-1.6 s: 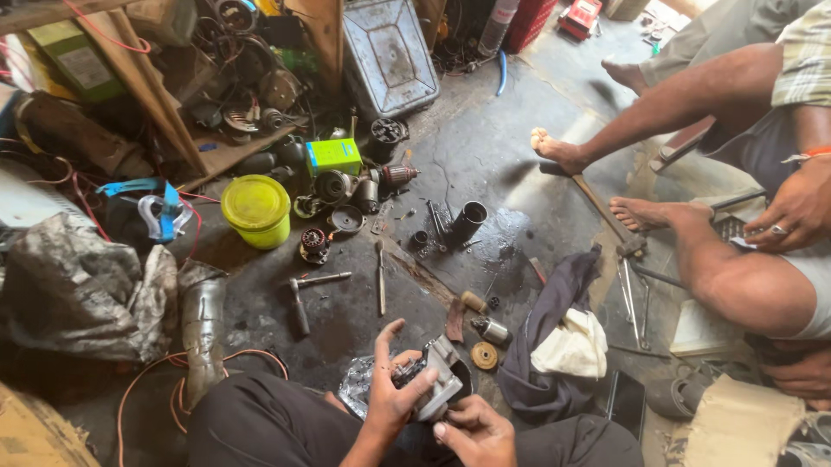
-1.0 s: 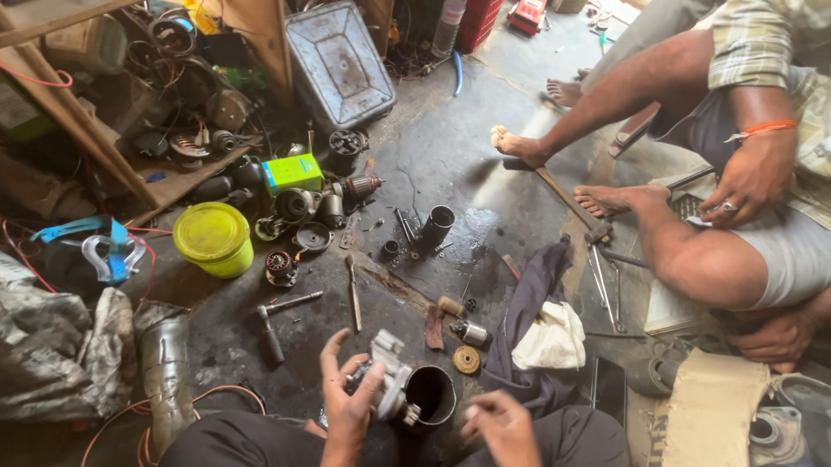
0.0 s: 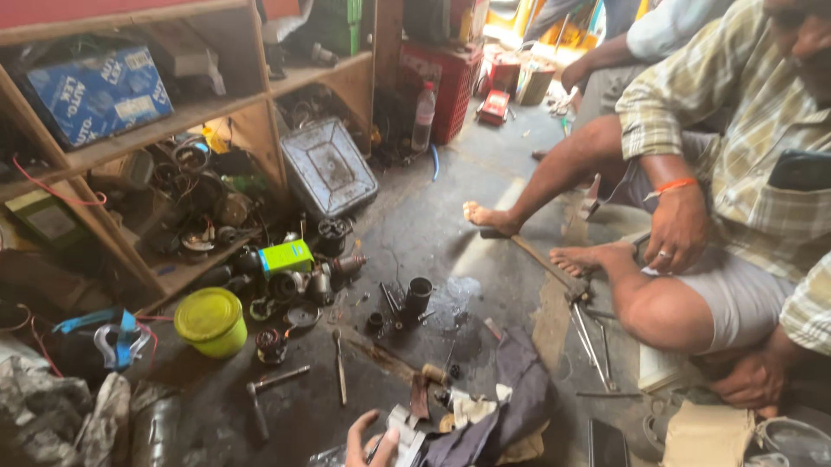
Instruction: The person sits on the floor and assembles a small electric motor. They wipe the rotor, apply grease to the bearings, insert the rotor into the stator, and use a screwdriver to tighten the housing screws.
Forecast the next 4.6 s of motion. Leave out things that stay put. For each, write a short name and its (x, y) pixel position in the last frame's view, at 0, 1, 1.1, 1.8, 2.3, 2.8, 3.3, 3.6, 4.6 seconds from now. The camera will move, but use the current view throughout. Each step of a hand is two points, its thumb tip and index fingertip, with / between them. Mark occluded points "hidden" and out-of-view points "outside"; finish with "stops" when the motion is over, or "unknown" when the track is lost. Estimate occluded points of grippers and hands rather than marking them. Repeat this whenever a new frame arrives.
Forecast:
silver starter motor housing with pinion gear: (400, 438) (394, 460) (388, 456) (400, 459) (395, 466) (379, 451) (384, 443) (383, 450) outside
dark purple and white rag: (500, 409) (496, 430) (486, 436) (498, 437) (496, 451) (538, 390) (519, 384) stops
small amber oil bottle: hidden hidden hidden hidden hidden (485, 181) (528, 178) (569, 268) outside
left hand: (399, 422)/(376, 403) (382, 447)/(370, 450) (374, 442)/(364, 447) (390, 449)/(372, 466) (382, 455)/outside (369, 439)/(353, 450) (375, 433)/(362, 427) (363, 433)/(364, 429) (420, 447)/(416, 452)
right hand: (431, 447)/(433, 447) outside outside outside outside (575, 323)/(589, 309) (502, 209)/(527, 189) (532, 316)/(542, 283) outside/(479, 456)

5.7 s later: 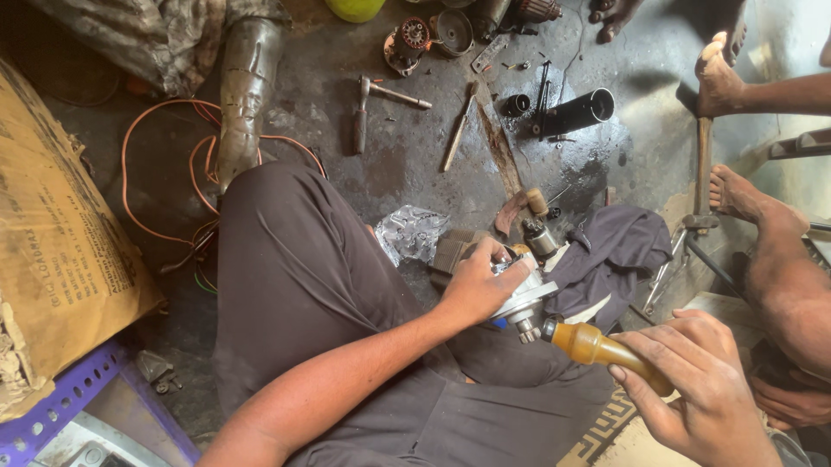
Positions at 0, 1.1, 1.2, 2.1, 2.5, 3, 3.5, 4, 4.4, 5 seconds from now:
silver starter motor housing with pinion gear: (522, 291) (523, 291) (522, 292) (523, 289) (511, 284) (490, 265) (492, 275) (496, 275) stops
small amber oil bottle: (608, 353) (613, 364) (615, 364) (612, 362) (574, 330) (511, 204) (480, 200) stops
left hand: (527, 265)/(501, 258) (526, 266)/(503, 260) (526, 266)/(504, 260) (521, 262)/(500, 256) (511, 246)/(504, 256) (483, 226)/(481, 239) (477, 232)/(483, 246) (476, 237)/(479, 247) (489, 244)/(482, 244) (494, 250)/(486, 247)
right hand: (618, 373)/(623, 339) (631, 382)/(632, 347) (633, 382)/(634, 348) (625, 377)/(631, 345) (580, 348)/(587, 313) (505, 217)/(525, 201) (510, 305)/(533, 283) (514, 309)/(537, 289) (512, 318)/(536, 302) (510, 322)/(531, 311)

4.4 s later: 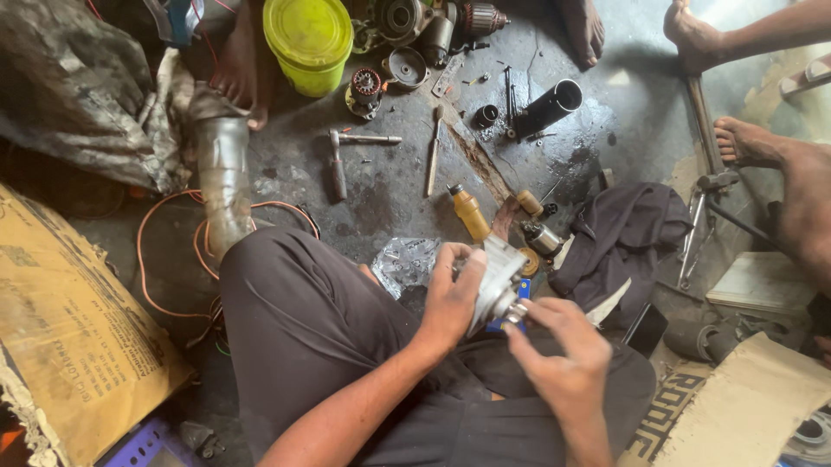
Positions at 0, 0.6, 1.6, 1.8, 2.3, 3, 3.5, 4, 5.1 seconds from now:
silver starter motor housing with pinion gear: (493, 283) (496, 283) (507, 292) (504, 291) (509, 311) (501, 308) (500, 313) (498, 301) (425, 240)
left hand: (479, 258)/(475, 259) (485, 263)/(479, 261) (504, 279)/(495, 265) (500, 278)/(494, 263) (511, 294)/(503, 277) (501, 292)/(494, 276) (507, 298)/(499, 279) (504, 292)/(496, 273) (403, 206)/(435, 210)
right hand: (513, 328)/(531, 308) (515, 331)/(533, 317) (515, 343)/(533, 330) (513, 345)/(526, 333) (511, 356)/(522, 348) (504, 354)/(504, 351) (507, 352)/(492, 347) (508, 354)/(492, 355) (625, 267)/(625, 270)

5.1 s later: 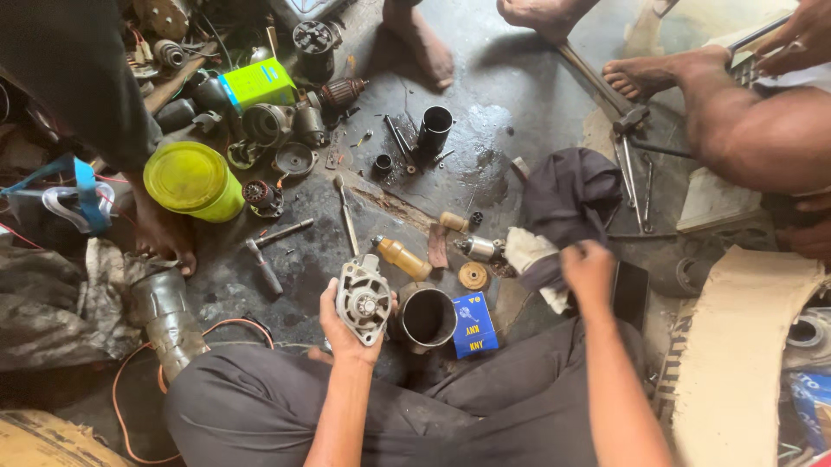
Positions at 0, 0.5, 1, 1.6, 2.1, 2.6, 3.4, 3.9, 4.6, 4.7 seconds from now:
silver starter motor housing with pinion gear: (364, 302) (355, 300) (369, 285) (388, 303) (388, 315) (379, 308) (364, 318) (360, 310) (367, 293) (364, 289)
dark purple and white rag: (566, 221) (560, 220) (560, 220) (560, 220) (560, 220) (560, 220) (560, 220) (560, 220) (462, 346) (427, 359)
short black metal sleeve: (383, 165) (383, 165) (379, 164) (404, 314) (387, 324) (394, 310) (376, 332) (369, 317) (380, 289) (379, 285)
long steel T-handle wrench: (632, 185) (632, 185) (632, 185) (632, 185) (632, 185) (632, 185) (630, 178) (624, 187) (610, 365) (569, 352)
left hand: (330, 281)/(362, 271) (321, 290)/(345, 276) (336, 281)/(348, 268) (353, 282)/(367, 277) (359, 290)/(378, 282) (345, 286)/(369, 277) (333, 298)/(360, 291) (331, 291)/(354, 284) (334, 271)/(355, 264) (328, 272)/(345, 266)
right hand: (570, 242)/(575, 243) (496, 204)/(525, 159) (367, 163)/(356, 149) (404, 336)/(404, 306) (383, 346)/(384, 312) (577, 366)/(602, 329) (634, 211)/(638, 203) (630, 202)/(632, 198) (606, 383)/(595, 360) (562, 398)/(554, 371)

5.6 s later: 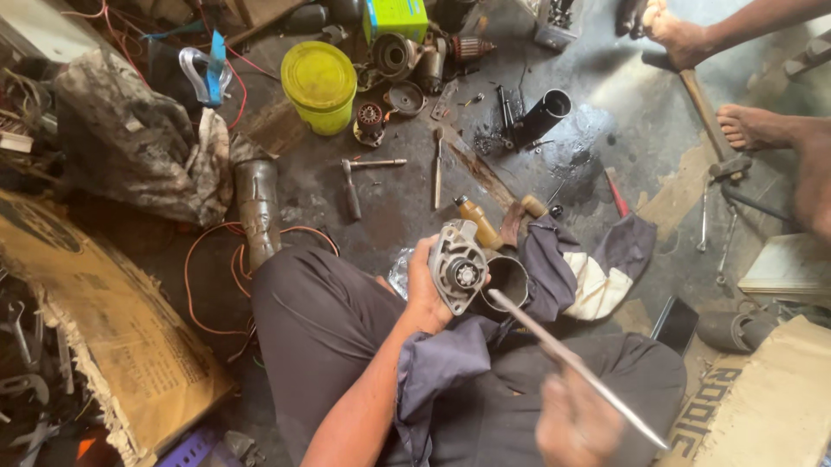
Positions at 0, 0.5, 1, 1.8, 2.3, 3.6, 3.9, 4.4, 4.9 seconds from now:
silver starter motor housing with pinion gear: (458, 267) (459, 269) (455, 268) (456, 267) (463, 273) (476, 282) stops
short black metal sleeve: (464, 274) (464, 275) (460, 274) (459, 274) (471, 286) (484, 296) (479, 298) (481, 301) (482, 304)
long steel T-handle wrench: (578, 368) (538, 347) (587, 377) (523, 329) (580, 353) (537, 337) (561, 362) (578, 364) (549, 354)
left hand: (435, 235)/(463, 237) (435, 236)/(465, 237) (433, 239)/(463, 236) (432, 237)/(465, 236) (441, 242)/(467, 246) (459, 247)/(483, 256) (456, 249)/(481, 257) (456, 252)/(482, 259) (460, 255)/(483, 262)
right hand: (548, 369)/(558, 341) (541, 376)/(549, 352) (565, 376)/(574, 374) (534, 367)/(537, 337) (556, 365)/(553, 338) (541, 372)/(551, 350) (547, 371)/(560, 354) (543, 378)/(551, 348) (548, 388)/(558, 361)

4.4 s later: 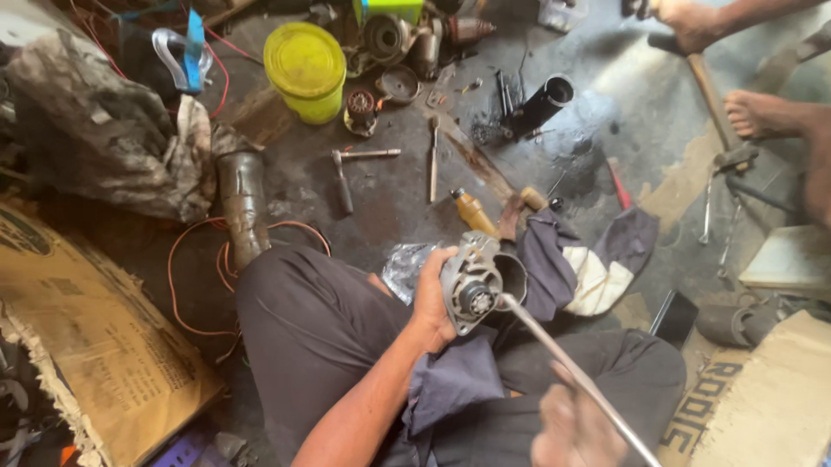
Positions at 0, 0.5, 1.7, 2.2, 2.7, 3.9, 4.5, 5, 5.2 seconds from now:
long steel T-handle wrench: (580, 379) (549, 369) (558, 376) (626, 409) (572, 387) (542, 358) (574, 399) (570, 402) (560, 398)
right hand: (541, 381)/(550, 350) (546, 391)/(557, 363) (570, 394)/(570, 386) (585, 398)/(594, 389) (561, 400)/(555, 374) (535, 391)/(538, 368) stops

